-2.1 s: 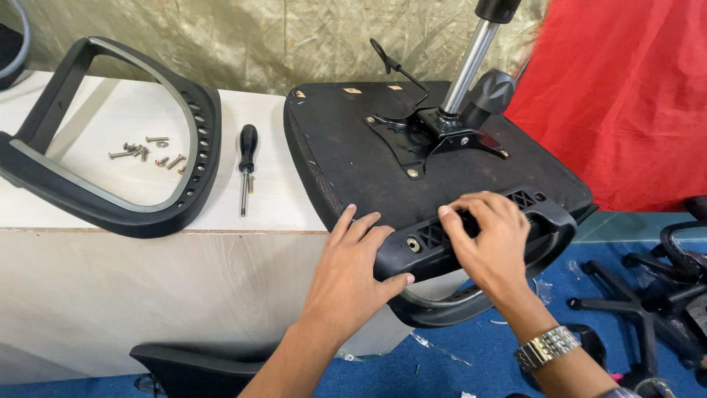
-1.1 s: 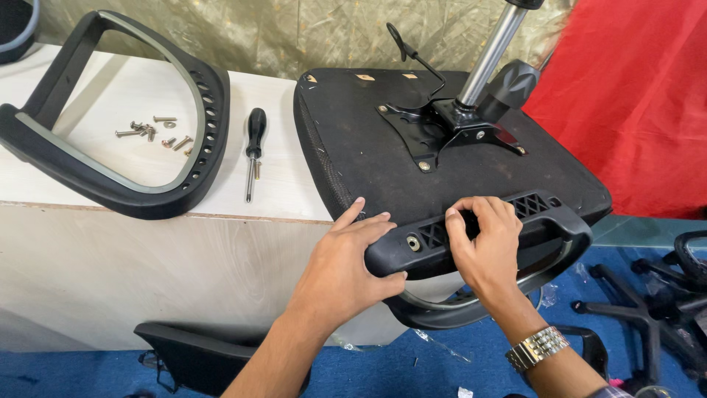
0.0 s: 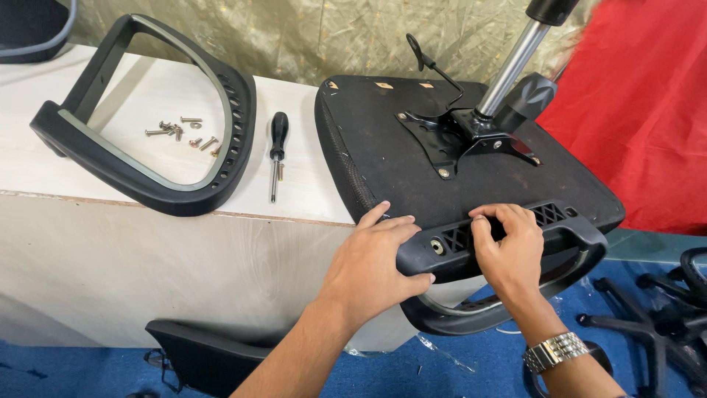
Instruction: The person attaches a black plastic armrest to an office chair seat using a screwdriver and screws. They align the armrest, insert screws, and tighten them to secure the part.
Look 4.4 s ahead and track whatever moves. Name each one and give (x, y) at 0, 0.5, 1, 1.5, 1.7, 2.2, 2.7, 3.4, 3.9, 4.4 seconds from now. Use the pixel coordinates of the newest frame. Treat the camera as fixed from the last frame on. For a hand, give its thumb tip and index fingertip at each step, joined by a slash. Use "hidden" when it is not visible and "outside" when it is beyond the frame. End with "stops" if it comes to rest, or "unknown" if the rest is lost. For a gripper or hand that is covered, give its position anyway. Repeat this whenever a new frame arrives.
black-handled screwdriver: (277, 154) (277, 154) (277, 154) (285, 151) (297, 153) (386, 127) (536, 116) (499, 161) stops
brass-colored screw: (281, 172) (281, 172) hidden hidden hidden hidden (436, 194) (451, 230) (452, 233) (455, 234)
black plastic loop armrest: (503, 265) (492, 255) (484, 244) (481, 249) (482, 251) (483, 252) (483, 252) (514, 260) (517, 265) (520, 264)
left hand: (426, 282)/(414, 231) (393, 224)/(380, 209) (283, 183)/(285, 178) (289, 183)/(289, 173) (295, 184)/(299, 178) (403, 161)/(410, 153) (436, 204)/(441, 176) (445, 233)/(452, 227) (443, 237)/(451, 230) (446, 238)/(453, 233)
right hand: (480, 219)/(475, 215) (413, 191)/(409, 187) (398, 185)/(395, 181) (405, 189)/(403, 186) (404, 187)/(401, 187) (429, 132)/(398, 153) (531, 96)/(512, 116) (483, 155)/(476, 168) (479, 156)/(470, 170) (477, 156)/(468, 170)

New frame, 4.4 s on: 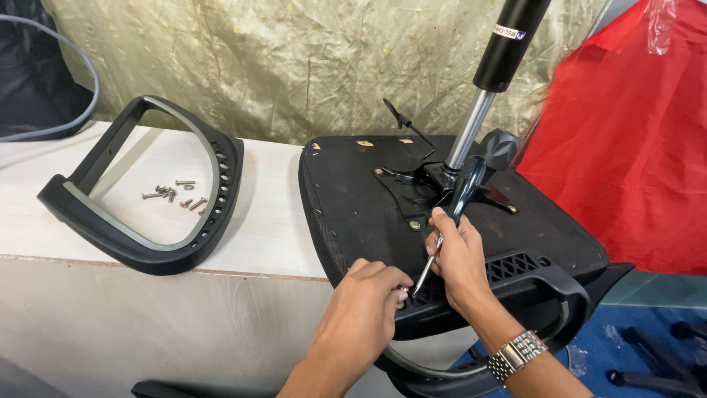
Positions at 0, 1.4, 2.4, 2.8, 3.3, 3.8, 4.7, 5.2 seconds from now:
black-handled screwdriver: (453, 217) (459, 199) (422, 199) (420, 199) (434, 204) (430, 199) (427, 202) (424, 203)
brass-colored screw: (403, 291) (390, 294) (390, 293) (392, 287) stops
left hand: (401, 294)/(408, 288) (402, 304)/(398, 291) (405, 302)/(397, 288) (404, 294)/(398, 284) (404, 292)/(400, 282) (405, 292)/(395, 282) stops
right hand: (438, 210)/(433, 223) (449, 198)/(440, 208) (415, 223)/(398, 201) (415, 222)/(407, 201) (422, 223)/(417, 205) (416, 229)/(416, 200) stops

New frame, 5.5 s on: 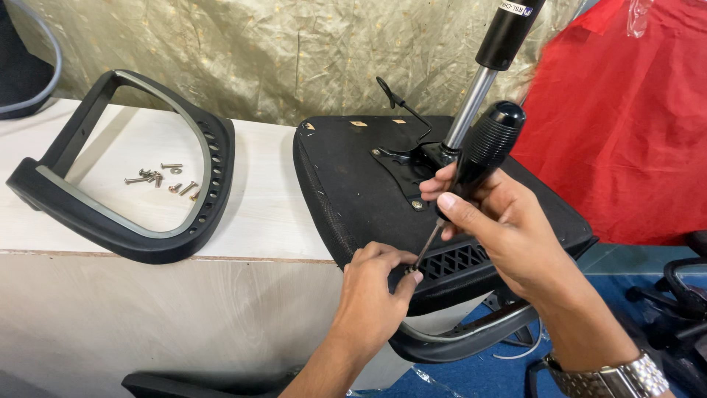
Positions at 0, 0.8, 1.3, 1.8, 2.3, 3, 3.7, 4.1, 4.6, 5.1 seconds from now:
right hand: (446, 202)/(443, 180) (468, 165)/(518, 94) (444, 140)/(450, 157) (442, 191)/(446, 152) (441, 191)/(449, 164) (442, 202)/(442, 182) (457, 206)/(441, 178) (455, 204)/(448, 182) (441, 204)/(444, 183) (445, 200)/(443, 187)

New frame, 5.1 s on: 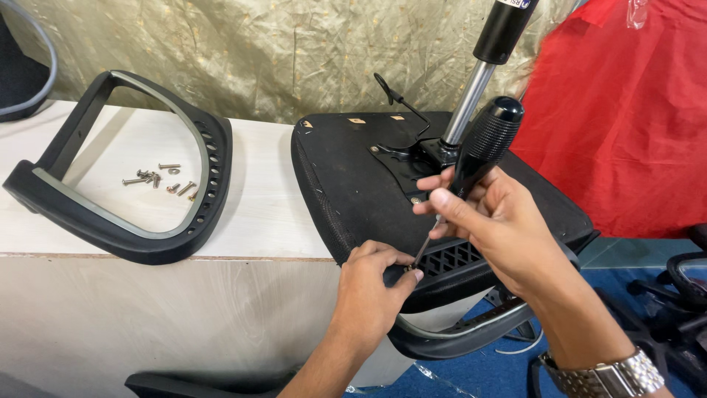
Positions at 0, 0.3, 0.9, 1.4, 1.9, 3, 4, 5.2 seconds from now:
right hand: (441, 195)/(440, 182) (434, 197)/(442, 181) (453, 199)/(443, 177) (441, 202)/(451, 179) (453, 194)/(443, 168) (449, 198)/(437, 174) (435, 199)/(442, 185) (436, 211)/(437, 189)

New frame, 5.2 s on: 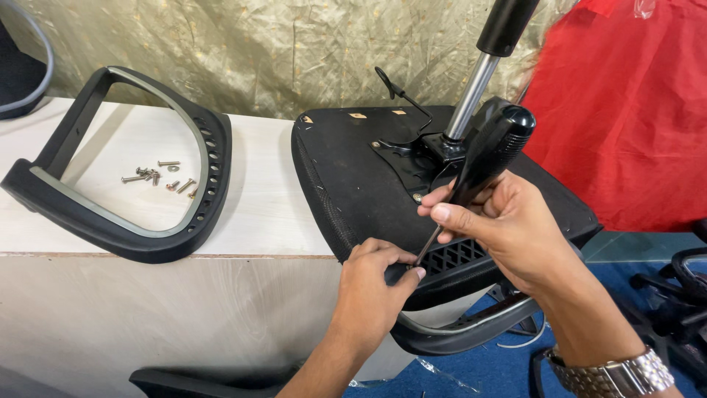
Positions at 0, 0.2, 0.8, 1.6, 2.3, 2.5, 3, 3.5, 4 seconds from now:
black-handled screwdriver: (466, 188) (468, 186) (463, 184) (463, 184) (449, 181) (443, 179) (448, 183) (451, 186) (449, 198)
black plastic loop armrest: (484, 285) (483, 285) (482, 282) (485, 283) (485, 282) (482, 282) (471, 283) (455, 281) (477, 290)
left hand: (420, 273)/(416, 264) (421, 275)/(408, 244) (424, 298)/(408, 250) (421, 274)/(415, 265) (422, 277)/(415, 268) (417, 275)/(412, 267) (416, 274)/(406, 267) (409, 268)/(402, 266) (417, 273)/(408, 264)
right hand: (440, 209)/(440, 187) (451, 201)/(445, 181) (453, 193)/(444, 163) (440, 200)/(442, 178) (428, 200)/(426, 175) (436, 196)/(424, 176) (435, 198)/(435, 180) (436, 199)/(435, 173) (435, 211)/(425, 191)

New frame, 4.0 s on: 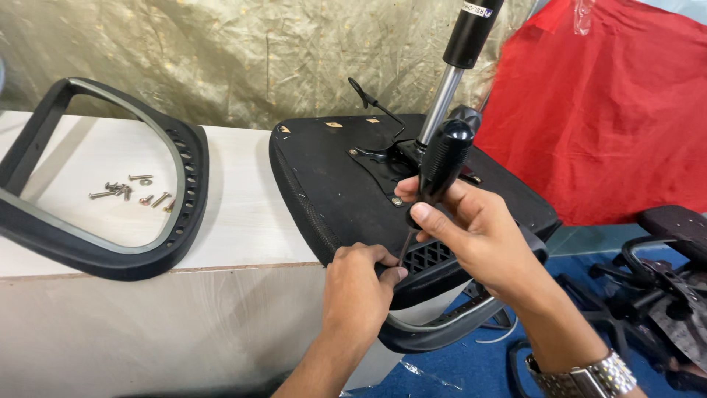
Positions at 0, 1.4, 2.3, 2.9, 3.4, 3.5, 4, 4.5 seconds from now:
black-handled screwdriver: (430, 197) (440, 185) stops
black plastic loop armrest: (460, 283) (475, 287) stops
left hand: (402, 271)/(393, 264) (413, 287)/(398, 251) (422, 290)/(394, 252) (418, 289)/(390, 256) stops
right hand: (418, 210)/(407, 192) (428, 207)/(419, 181) (425, 206)/(417, 182) (429, 208)/(423, 179) (418, 204)/(421, 180) (426, 202)/(421, 178) (429, 194)/(423, 181) (421, 199)/(421, 179)

